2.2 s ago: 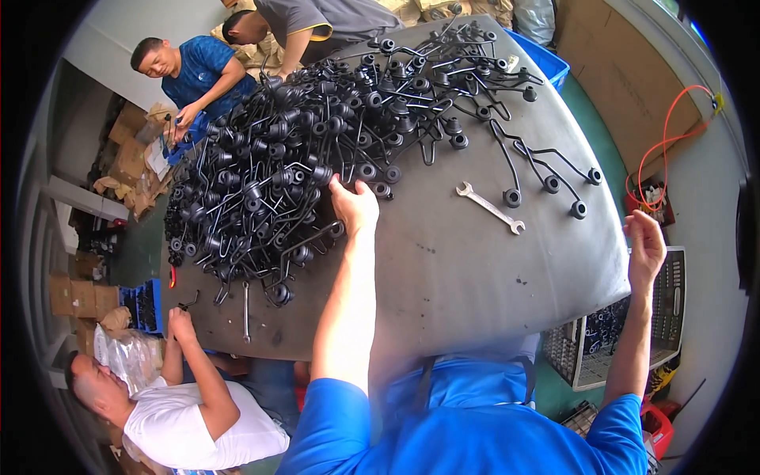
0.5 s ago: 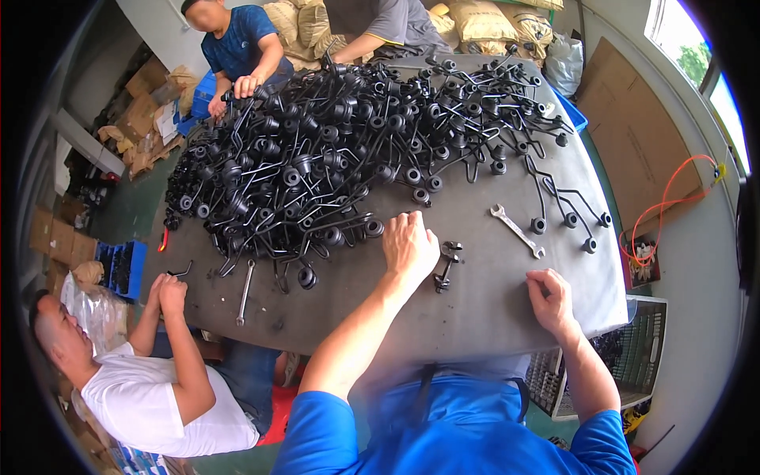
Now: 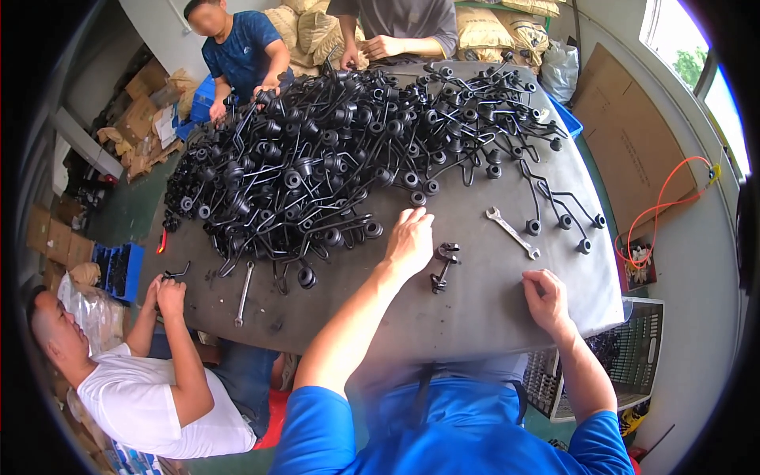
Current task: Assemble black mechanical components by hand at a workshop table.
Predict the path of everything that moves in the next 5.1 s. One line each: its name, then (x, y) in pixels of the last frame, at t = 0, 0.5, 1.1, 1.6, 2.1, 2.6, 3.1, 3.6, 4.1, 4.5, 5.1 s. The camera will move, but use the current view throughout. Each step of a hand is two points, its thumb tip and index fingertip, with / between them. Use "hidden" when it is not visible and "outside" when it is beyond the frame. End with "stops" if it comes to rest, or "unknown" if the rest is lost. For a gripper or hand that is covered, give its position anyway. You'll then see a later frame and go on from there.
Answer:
black metal clamp with bolt: (444, 267) (444, 267) (488, 251) (484, 270) (481, 278) (466, 290) (463, 295) (466, 285) (482, 293) (521, 291) (594, 267)
left hand: (428, 229)/(428, 215) (407, 228)/(411, 224) (496, 257)/(492, 244) (449, 289)/(451, 258) (439, 286)/(438, 269) (446, 294)/(452, 281) (443, 289)/(449, 272) (448, 293)/(453, 261) (459, 296)/(462, 260) (469, 286)/(474, 258) (490, 257)/(494, 245)
right hand: (528, 281)/(527, 277) (527, 283)/(527, 279) (526, 286)/(526, 281) (500, 291)/(505, 252) (481, 291)/(479, 262) (466, 305)/(466, 278) (468, 308)/(465, 282) (469, 299)/(470, 271) (484, 299)/(476, 273) (518, 302)/(520, 283) (589, 267)/(600, 252)

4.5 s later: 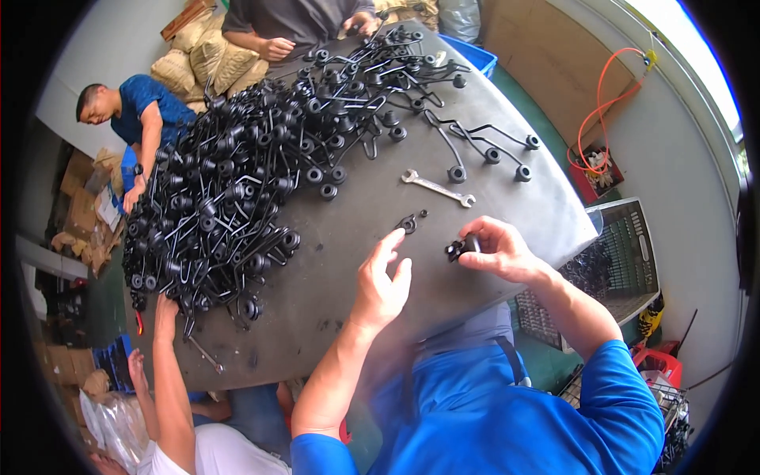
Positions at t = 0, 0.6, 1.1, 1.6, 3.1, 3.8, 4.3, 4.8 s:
black metal clamp with bolt: (463, 247) (540, 192) (542, 198) stops
black wire frame with two springs: (457, 141) (457, 141) (457, 141) (447, 130) (364, 270) stops
black metal clamp with bolt: hidden hidden hidden hidden (198, 321) (237, 329) (412, 259) (423, 235)
left hand: (405, 261)/(400, 231) (424, 221)/(423, 207) (431, 227)/(427, 222) (487, 156)/(469, 139) (223, 317)/(202, 308) (244, 324)/(228, 322) (419, 272)/(409, 239) (427, 232)/(415, 215)
right hand: (463, 259)/(461, 238) (536, 194)/(543, 174) (536, 204)/(543, 183) (541, 196)/(547, 181) (437, 248)/(432, 246) (440, 242)/(438, 240) (422, 226)/(408, 234) (441, 221)/(442, 233)

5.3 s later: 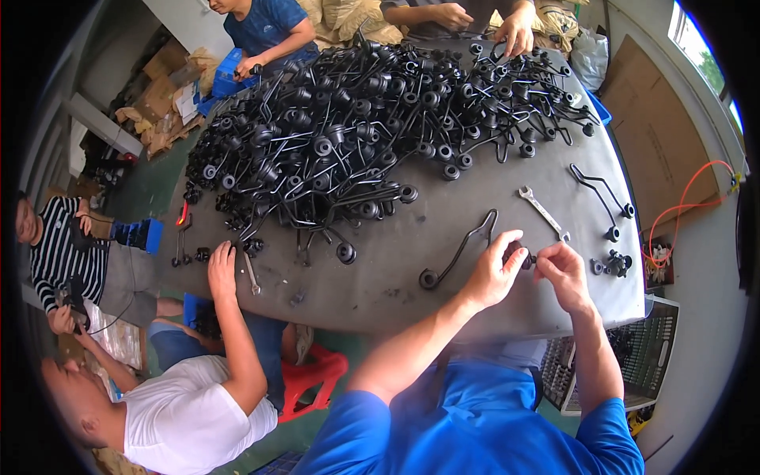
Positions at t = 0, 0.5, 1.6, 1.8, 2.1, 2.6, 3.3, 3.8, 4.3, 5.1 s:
black wire frame with two springs: (468, 251) (468, 251) (468, 251) (468, 251) (468, 251) (468, 251) (489, 270) (501, 282) stops
black metal clamp with bolt: (519, 255) (524, 255) (519, 253) (524, 252) (524, 249) (538, 249) (514, 260) (511, 257) (509, 250) (496, 268)
left hand: (524, 251)/(520, 234) (524, 247)/(520, 230) (520, 244)/(515, 230) (526, 242)/(520, 227) (529, 239)/(525, 225) (538, 243)/(536, 217) (477, 275)/(473, 253) (503, 251)/(505, 235) (500, 241)/(501, 228) (484, 249)/(489, 250)
right hand: (543, 254)/(538, 255) (541, 251)/(536, 253) (538, 253)/(530, 248) (538, 257)/(533, 250) (541, 256)/(536, 249) (548, 266)/(550, 247) (513, 275)/(514, 248) (510, 267)/(505, 243) (505, 262)/(504, 240) (494, 281)/(495, 256)

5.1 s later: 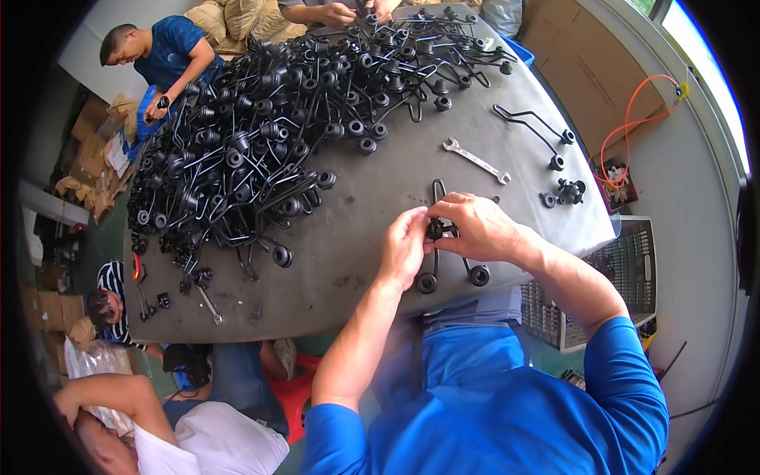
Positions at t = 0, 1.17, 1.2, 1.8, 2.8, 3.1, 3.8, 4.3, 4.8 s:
black wire frame with two springs: (446, 241) (444, 235) (443, 235) (443, 235) (445, 236) (445, 233) (444, 226) stops
small black nut: hidden hidden hidden (495, 199) (495, 199) (495, 199) (496, 198) (456, 219) (461, 222)
left hand: (422, 213)/(429, 213) (428, 222)/(425, 202) (427, 223)/(426, 202) (447, 229)/(428, 208) (419, 196)/(435, 203) (410, 194)/(434, 202) (392, 194)/(434, 188) (397, 196)/(423, 186) (403, 197)/(426, 189)
right hand: (440, 243)/(435, 217) (459, 218)/(459, 214) (457, 222)/(458, 219) (461, 238)/(458, 228) (464, 233)/(467, 223) (463, 235)/(459, 223) (492, 204)/(487, 188) (461, 224)/(460, 216) (462, 216)/(460, 219)

